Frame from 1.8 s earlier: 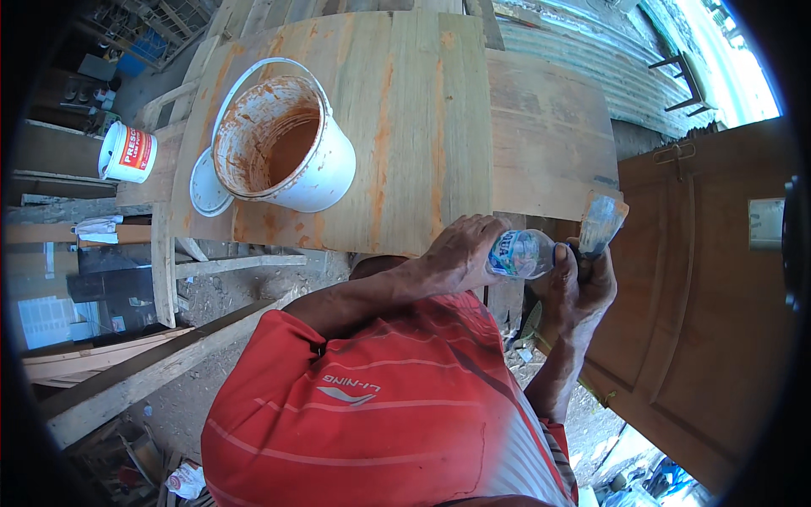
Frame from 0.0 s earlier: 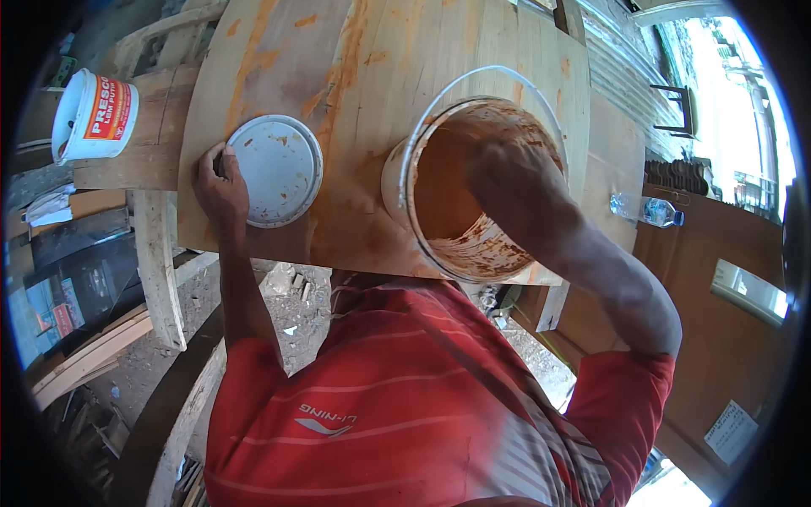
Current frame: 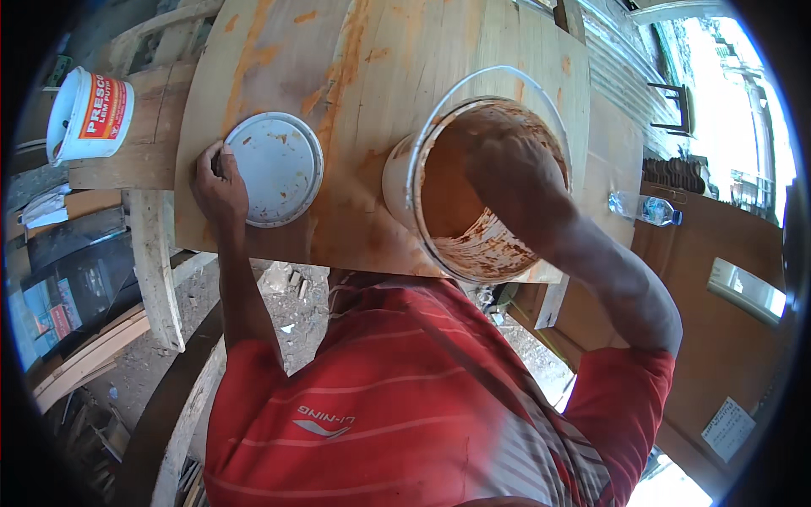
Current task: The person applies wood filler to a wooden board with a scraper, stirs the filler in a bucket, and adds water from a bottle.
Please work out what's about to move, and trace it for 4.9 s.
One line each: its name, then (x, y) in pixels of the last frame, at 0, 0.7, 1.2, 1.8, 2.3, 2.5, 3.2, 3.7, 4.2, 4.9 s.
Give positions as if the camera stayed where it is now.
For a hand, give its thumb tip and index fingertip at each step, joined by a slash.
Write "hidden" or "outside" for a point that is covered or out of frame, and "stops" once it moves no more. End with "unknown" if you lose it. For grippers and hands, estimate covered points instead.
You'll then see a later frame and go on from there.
metal scraper: hidden hidden (476, 172) (497, 166) (540, 182) (554, 179) (559, 51) (536, 52) (531, 61) (539, 56)
round white bucket lid: (270, 170) (270, 170) (274, 173) (252, 186) (353, 216) (466, 216) (525, 181) (514, 165) stops
left hand: (225, 149)/(219, 144) (225, 156)/(222, 149) (227, 167)/(224, 155) (200, 197)/(196, 179) (251, 206)/(250, 178) (317, 196)/(318, 170) (388, 173)/(400, 128) (424, 164)/(418, 117) stops
right hand: (489, 180)/(486, 177) (465, 187)/(467, 191) (479, 201)/(481, 200) (542, 183)/(538, 181) (566, 211)/(560, 200) (575, 209)/(556, 199) (568, 69)/(559, 64) (552, 52)/(533, 46) (549, 68)/(531, 59) (558, 67)/(538, 54)

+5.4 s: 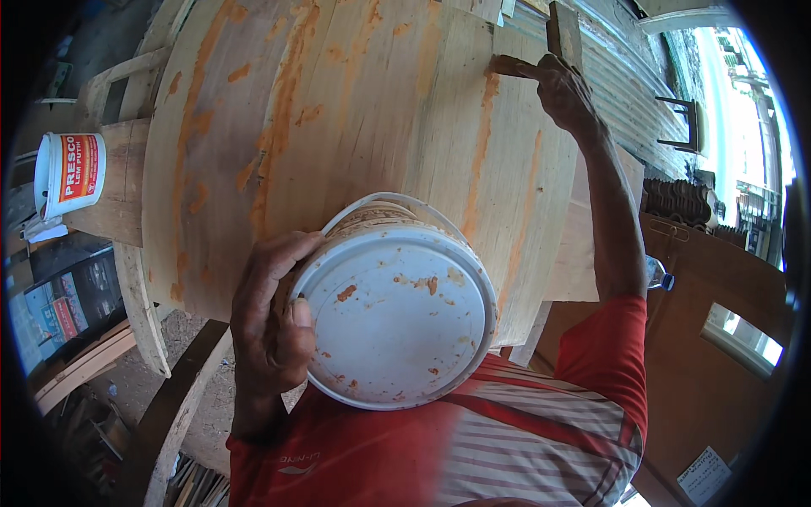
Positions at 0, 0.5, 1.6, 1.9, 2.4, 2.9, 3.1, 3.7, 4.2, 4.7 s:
metal scraper: (520, 67) (515, 55) (515, 39) (506, 35) (498, 154) (507, 192) (527, 243) (513, 302) (459, 330) (466, 377)
round white bucket lid: (392, 317) (394, 314) (394, 311) (393, 313) (395, 312) (394, 323) (401, 324) (410, 318) (412, 355) (419, 357)
left hand: (305, 309)/(307, 240) (304, 308)/(307, 240) (303, 300)/(311, 235) (302, 300)/(311, 236) (298, 291)/(313, 226) (326, 301)/(312, 234) (391, 386)/(383, 302) (388, 354)/(404, 295) (404, 400)/(382, 310) (410, 397)/(382, 320)
right hand: (534, 69)/(515, 64) (533, 56)/(514, 52) (530, 49)/(508, 31) (524, 47)/(504, 29) (516, 169)/(504, 155) (518, 223)/(511, 200) (532, 268)/(519, 252) (514, 330)/(503, 308) (472, 361)/(476, 347) (502, 400)/(492, 390)

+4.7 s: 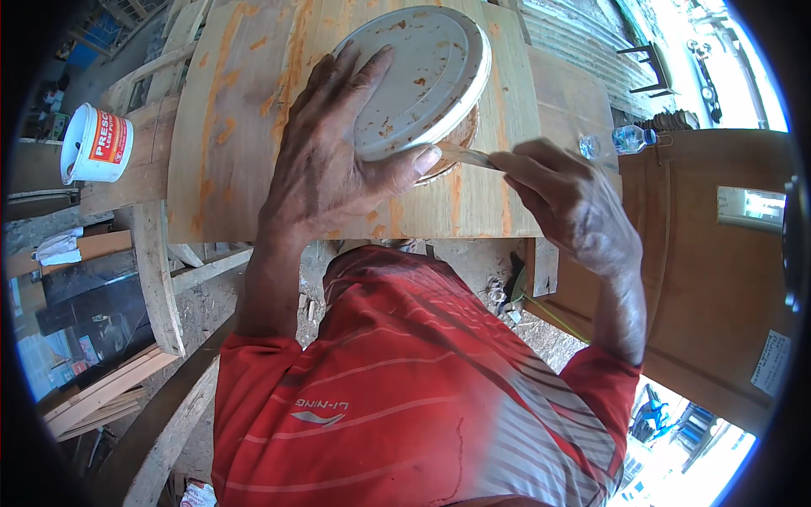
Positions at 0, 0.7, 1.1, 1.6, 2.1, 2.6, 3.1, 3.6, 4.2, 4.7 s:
metal scraper: (471, 157) (467, 126) (520, 159) (506, 192) (466, 152) (532, 172) (521, 161) (513, 145) (496, 116) (500, 108)
round white bucket lid: (412, 82) (403, 89) (392, 90) (393, 86) (395, 92) (400, 113) (394, 108) (397, 110) (414, 119) (412, 113)
white filler bucket with handle: (433, 139) (433, 139) (433, 139) (433, 139) (433, 139) (433, 139) (433, 139) (394, 130) (369, 142) (369, 139)
left hand: (421, 157)/(380, 56) (417, 162)/(379, 57) (413, 165)/(381, 61) (418, 163)/(381, 60) (417, 166)/(381, 63) (422, 176)/(406, 88) (447, 134)/(445, 49) (334, 93)/(328, 76) (315, 91)/(319, 71) (360, 137)/(356, 105)
right hand: (518, 183)/(502, 165) (498, 166)/(475, 131) (533, 187)/(526, 174) (516, 197)/(518, 214) (508, 161)/(506, 154) (536, 185)/(540, 203) (512, 179)/(507, 188) (505, 159)/(486, 164) (475, 140)/(472, 140) (478, 134)/(481, 129)

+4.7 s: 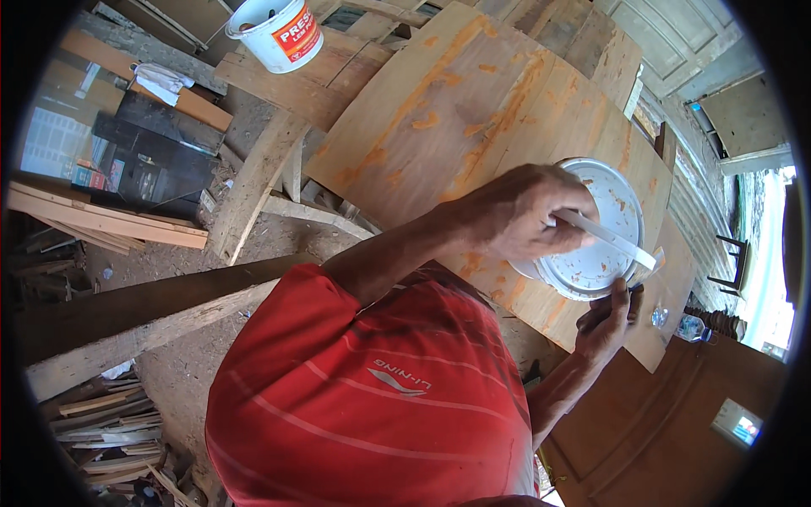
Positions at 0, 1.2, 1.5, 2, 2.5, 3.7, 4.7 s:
metal scraper: (645, 269) (589, 307) (574, 318) (571, 314) (581, 308) hidden (600, 373)
round white bucket lid: (588, 228) outside outside stops
white filler bucket with handle: (565, 234) outside (366, 4) (369, 4) (371, 13) stops
wooden board with orange filler streaks: (513, 158) (513, 158) (513, 158) (513, 158) (513, 158) (508, 175) (501, 193)
left hand: (580, 240)/(591, 217) outside outside outside (365, 53)/(347, 40) (333, 126)/(320, 138) (314, 201)/(308, 208)
right hand: (624, 278)/(623, 272) (580, 315)/(567, 318) (566, 323)/(554, 327) (561, 315)/(549, 322) (571, 316)/(566, 311) (590, 358)/(581, 360) (594, 371)/(597, 360)

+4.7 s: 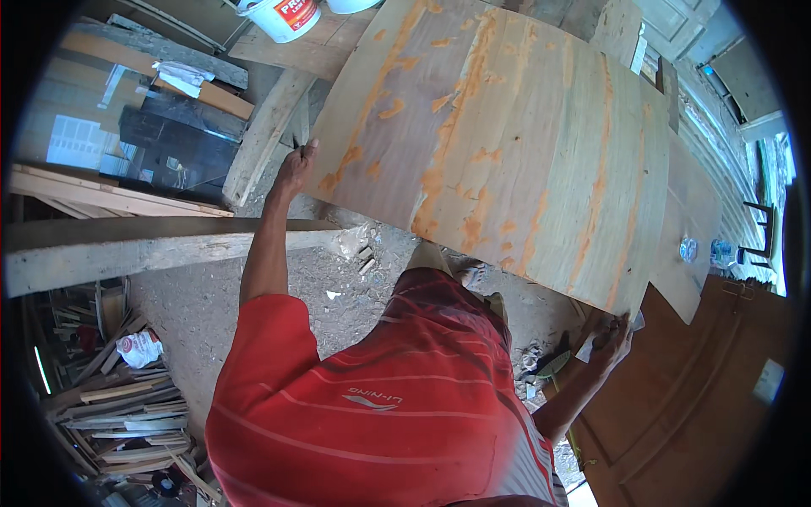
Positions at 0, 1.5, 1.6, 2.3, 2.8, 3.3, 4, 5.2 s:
metal scraper: (630, 324) (633, 327) (635, 326) (630, 326) (641, 301) (647, 273) (676, 162) (653, 159)
wooden board with orange filler streaks: (509, 142) (492, 169) (494, 167) (489, 187) (493, 176) (497, 169) (525, 118) (548, 112)
left hand: (315, 141)/(313, 154) (294, 220)/(300, 225) (294, 219)/(300, 224) (290, 254)/(295, 253) (283, 270)/(291, 269) (294, 274)/(304, 272) (427, 276)/(435, 275) (448, 203)/(450, 201)
right hand: (623, 321)/(626, 311) (633, 316)/(626, 318) (633, 314)/(626, 316) (627, 313)/(621, 314) (630, 285)/(623, 288) (641, 270)/(631, 266) (671, 149)/(665, 149) (653, 158)/(651, 153)

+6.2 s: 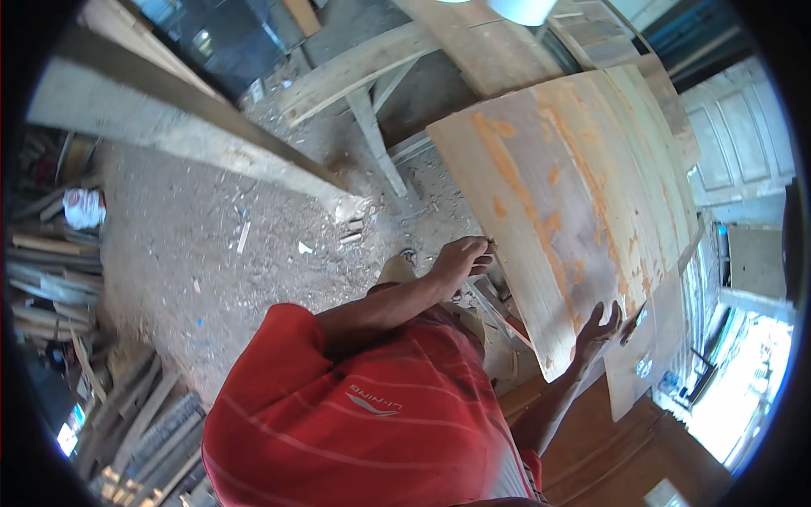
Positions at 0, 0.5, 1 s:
wooden board with orange filler streaks: (589, 203) (567, 200) (567, 200)
left hand: (484, 242)/(490, 244) (452, 232)/(454, 233) (411, 230)/(405, 228)
right hand: (601, 306)/(616, 303) (580, 323)/(593, 319) (463, 373)/(465, 373)

